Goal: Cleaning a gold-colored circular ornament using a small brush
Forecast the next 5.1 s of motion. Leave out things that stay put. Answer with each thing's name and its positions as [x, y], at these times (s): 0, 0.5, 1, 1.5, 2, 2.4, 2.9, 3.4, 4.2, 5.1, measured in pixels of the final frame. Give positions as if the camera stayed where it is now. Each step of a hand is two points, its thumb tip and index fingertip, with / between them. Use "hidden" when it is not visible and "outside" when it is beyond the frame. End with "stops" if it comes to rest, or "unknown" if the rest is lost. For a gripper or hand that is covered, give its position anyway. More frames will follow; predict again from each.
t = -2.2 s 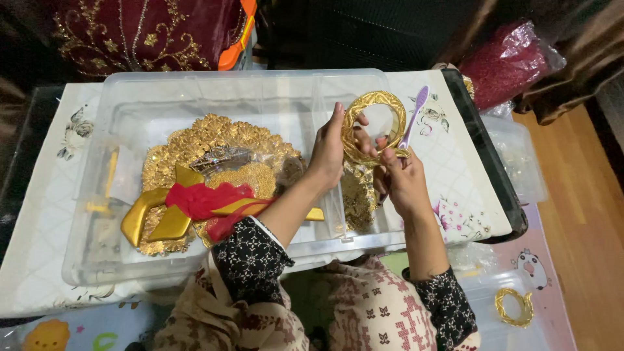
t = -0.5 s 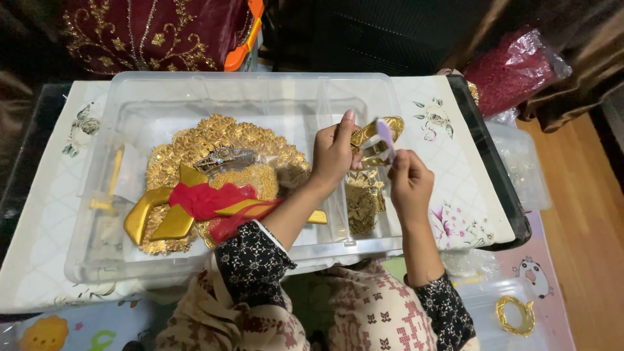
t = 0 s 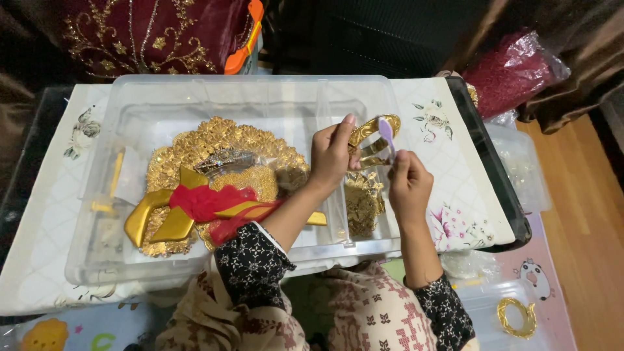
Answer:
purple and white toothbrush: [393, 151] [402, 148] [376, 150] [380, 148] [375, 152] [370, 158] [373, 157] [416, 138] [423, 142] [385, 156]
left hand: [351, 120]/[361, 141] [356, 118]/[361, 146] [343, 112]/[356, 125] [342, 120]/[360, 133] [343, 121]/[362, 132] [344, 118]/[357, 140] [344, 118]/[359, 141] [346, 123]/[352, 155] [354, 115]/[368, 144] [353, 121]/[365, 138]
right hand: [403, 150]/[385, 167] [413, 149]/[395, 157] [378, 151]/[379, 154] [380, 151]/[380, 154] [375, 156]/[376, 158] [369, 164]/[373, 162] [373, 159]/[373, 158] [412, 147]/[414, 142] [399, 151]/[406, 137] [388, 160]/[395, 157]

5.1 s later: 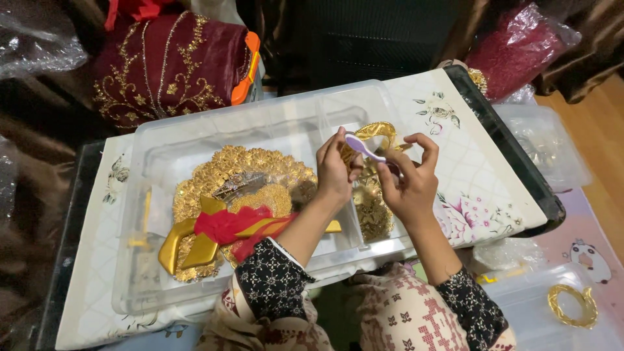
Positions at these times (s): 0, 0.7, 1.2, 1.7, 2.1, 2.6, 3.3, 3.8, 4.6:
gold coiled bangle: [371, 144] [365, 142] [362, 141] [363, 145] [370, 146] [379, 155] [381, 158] [371, 143] [370, 141]
purple and white toothbrush: [376, 158] [371, 160] [367, 162] [418, 134] [411, 137] [430, 135] [435, 136] [376, 161] [370, 170]
left hand: [341, 131]/[356, 144] [338, 130]/[347, 148] [334, 131]/[345, 147] [335, 131]/[344, 157] [342, 128]/[358, 151] [349, 133]/[372, 163] [353, 133]/[383, 170] [342, 130]/[364, 158] [340, 133]/[358, 128]
right hand: [379, 162]/[386, 157] [373, 163]/[378, 159] [370, 166]/[376, 162] [405, 148]/[411, 147] [394, 153]/[398, 149] [401, 150]/[407, 141] [405, 149]/[411, 140] [378, 166]/[381, 156] [375, 171]/[373, 168]

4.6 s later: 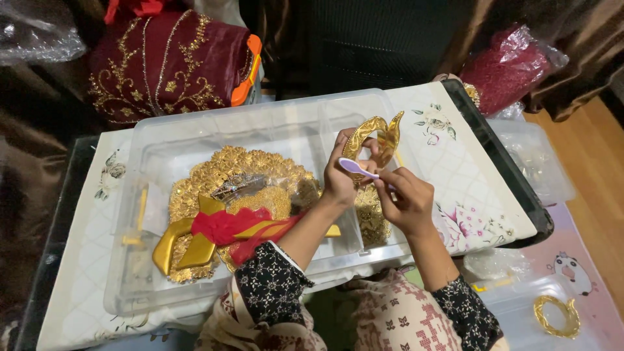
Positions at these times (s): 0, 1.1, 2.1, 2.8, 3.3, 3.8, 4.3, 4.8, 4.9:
gold coiled bangle: [371, 147] [372, 152] [373, 157] [380, 161] [369, 153] [368, 150] [368, 151] [368, 156] [368, 158]
purple and white toothbrush: [371, 175] [386, 161] [420, 154] [428, 153] [374, 173] [376, 167] [375, 167] [391, 165] [404, 158]
left hand: [342, 138]/[360, 134] [346, 142]/[366, 137] [350, 151]/[377, 176] [364, 148]/[398, 150] [339, 138]/[366, 124] [340, 134]/[364, 116] [343, 139]/[356, 118] [344, 145]/[362, 118] [347, 146]/[363, 117]
right hand: [376, 177]/[375, 174] [390, 163]/[388, 165] [397, 161]/[407, 146] [407, 159]/[417, 143] [376, 173]/[380, 167] [378, 171]/[383, 166] [376, 169]/[382, 165] [393, 169]/[392, 170] [405, 163]/[404, 164]

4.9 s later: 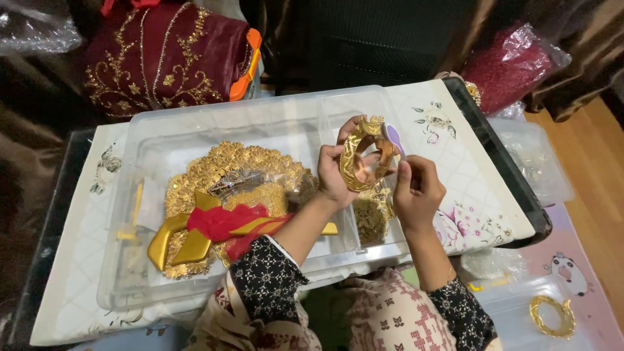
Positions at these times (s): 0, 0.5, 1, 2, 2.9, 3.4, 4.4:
gold coiled bangle: [367, 154] [365, 159] [366, 159] [359, 154] [359, 155] [350, 147] [330, 138]
purple and white toothbrush: [403, 155] [391, 151] [385, 151] [385, 155] [380, 158] [391, 149] [387, 149]
left hand: [346, 142]/[362, 112] [350, 141]/[366, 112] [346, 131]/[361, 112] [335, 136]/[361, 111] [338, 141]/[362, 112] [320, 133]/[349, 105] [271, 123]/[318, 94]
right hand: [404, 160]/[402, 161] [389, 157]/[385, 158] [385, 159]/[383, 157] [385, 161]/[381, 161] [381, 165]/[377, 168] [394, 156]/[389, 161] [390, 159]/[384, 167]

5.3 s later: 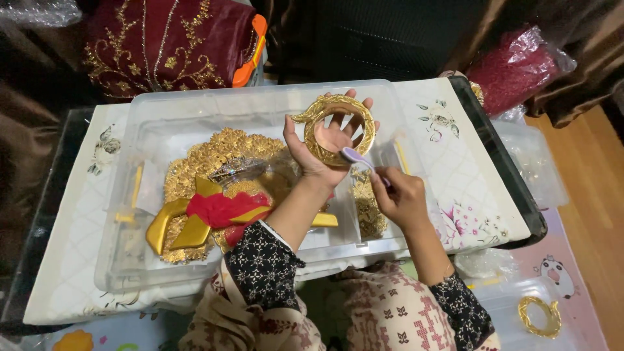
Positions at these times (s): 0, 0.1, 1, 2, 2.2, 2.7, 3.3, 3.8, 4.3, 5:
gold coiled bangle: [338, 131] [343, 131] [349, 138] [377, 134] [371, 136] [368, 135] [371, 132] [372, 138] [378, 137] [372, 142]
purple and white toothbrush: [371, 167] [394, 147] [365, 185] [432, 149] [420, 146] [371, 166] [388, 153] [371, 168] [381, 159] [395, 146]
left hand: [278, 103]/[329, 88] [281, 112]/[333, 88] [310, 112]/[341, 96] [352, 117]/[353, 126] [348, 116]/[356, 121] [333, 112]/[359, 120] [341, 113]/[362, 104] [332, 118]/[360, 108] [350, 113]/[366, 107] [347, 125]/[360, 112]
right hand: [372, 173]/[374, 175] [394, 159]/[390, 163] [355, 180]/[364, 161] [407, 150]/[399, 149] [396, 150]/[397, 142] [367, 170]/[374, 172] [384, 159]/[388, 170] [372, 169]/[390, 180] [381, 157]/[388, 172] [398, 147]/[398, 174]

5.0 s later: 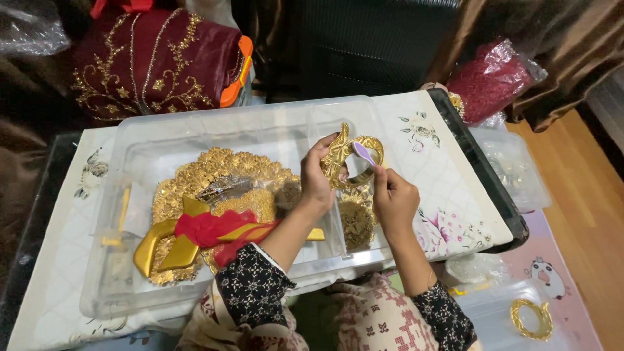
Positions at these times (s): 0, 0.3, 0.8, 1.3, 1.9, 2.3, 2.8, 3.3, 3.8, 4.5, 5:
gold coiled bangle: [353, 161] [353, 159] [350, 158] [349, 163] [349, 165] [351, 163] [360, 169] [354, 172] [353, 166] [358, 156] [379, 166]
purple and white toothbrush: [374, 165] [366, 172] [363, 170] [359, 172] [383, 163] [413, 160] [413, 163] [361, 176] [369, 171] [409, 165] [412, 164]
left hand: [328, 146]/[340, 132] [327, 149]/[338, 133] [323, 148]/[334, 132] [327, 156]/[339, 145] [320, 161]/[331, 157] [321, 156]/[343, 141] [350, 158]/[358, 170] [331, 154]/[343, 162] [336, 147]/[348, 162] [339, 149]/[352, 158] [364, 171]/[377, 170]
right hand: [377, 166]/[379, 191] [367, 172]/[372, 191] [365, 172]/[366, 185] [362, 175]/[362, 189] [385, 168]/[378, 187] [392, 167]/[392, 172] [391, 166]/[393, 158] [357, 178]/[363, 184] [364, 173]/[368, 184] [384, 162]/[390, 161] [388, 164]/[388, 157]

